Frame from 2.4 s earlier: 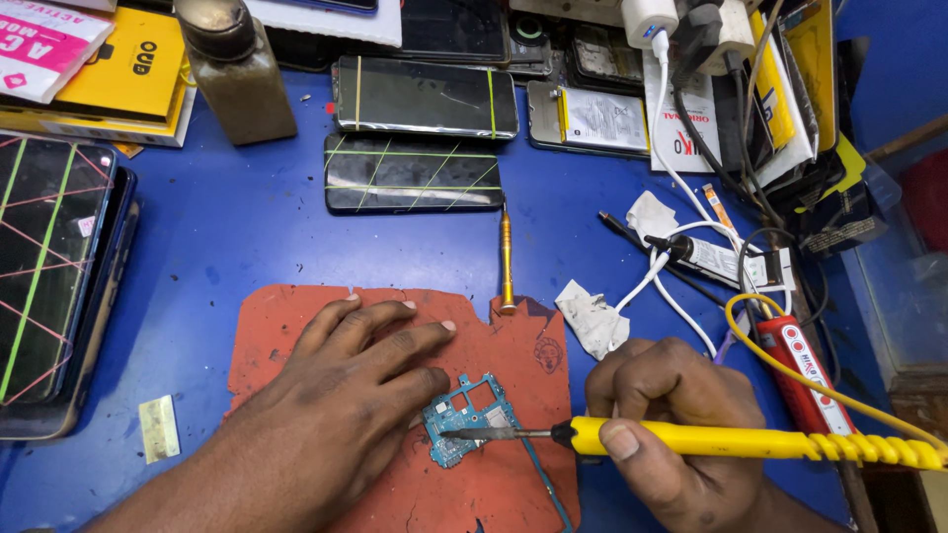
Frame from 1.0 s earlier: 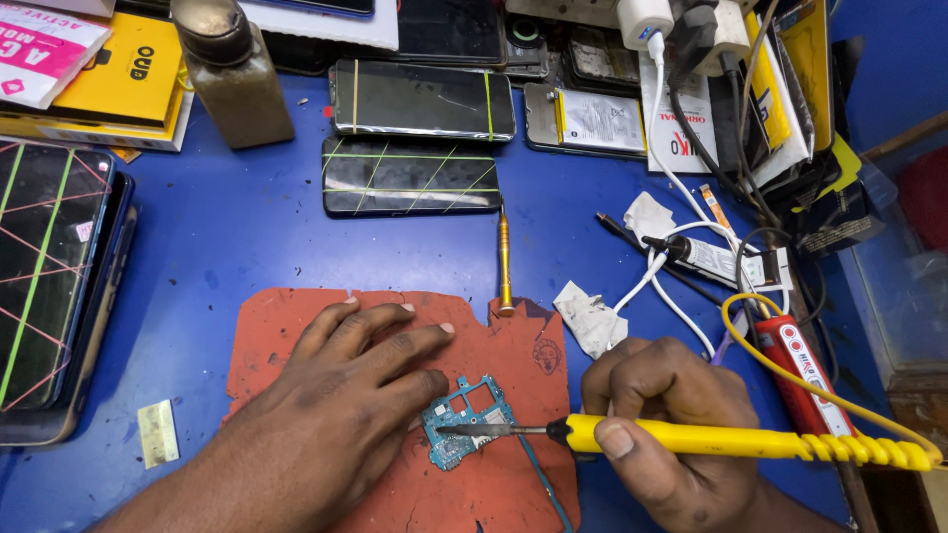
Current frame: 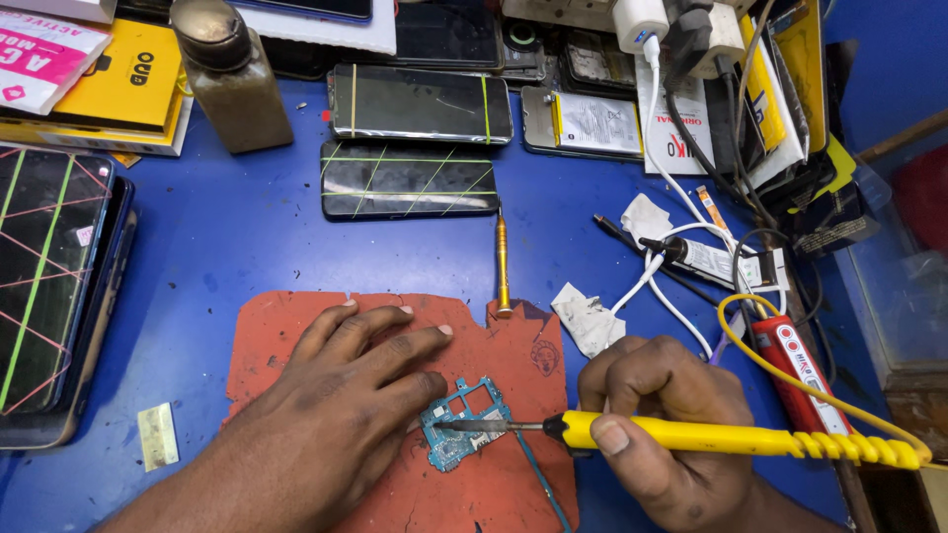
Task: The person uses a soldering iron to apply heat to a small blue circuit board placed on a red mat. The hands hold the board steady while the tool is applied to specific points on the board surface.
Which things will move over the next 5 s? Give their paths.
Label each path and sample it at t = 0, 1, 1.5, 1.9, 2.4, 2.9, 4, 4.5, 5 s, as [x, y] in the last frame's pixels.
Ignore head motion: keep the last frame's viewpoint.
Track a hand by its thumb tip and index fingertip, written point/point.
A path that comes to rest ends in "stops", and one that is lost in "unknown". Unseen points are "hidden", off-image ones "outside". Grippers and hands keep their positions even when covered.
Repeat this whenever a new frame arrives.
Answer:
yellow soldering iron: [675, 435] [675, 438] [683, 439] [708, 444] [707, 441] [706, 435] [692, 437] stops
small blue circuit board: [462, 423] [462, 424] [462, 423] [441, 431] [408, 423] [412, 417] [420, 417] stops
left hand: [410, 428]/[434, 387] [405, 427]/[436, 387] [404, 434]/[424, 393] [422, 481]/[454, 375] [429, 459]/[401, 364] [390, 471]/[394, 397] [423, 463]/[398, 398] stops
right hand: [600, 420]/[621, 410] [600, 420]/[619, 411] [614, 423]/[631, 411] [651, 418]/[668, 408] [656, 415]/[669, 406] [651, 408]/[663, 398] [617, 414]/[640, 407] stops

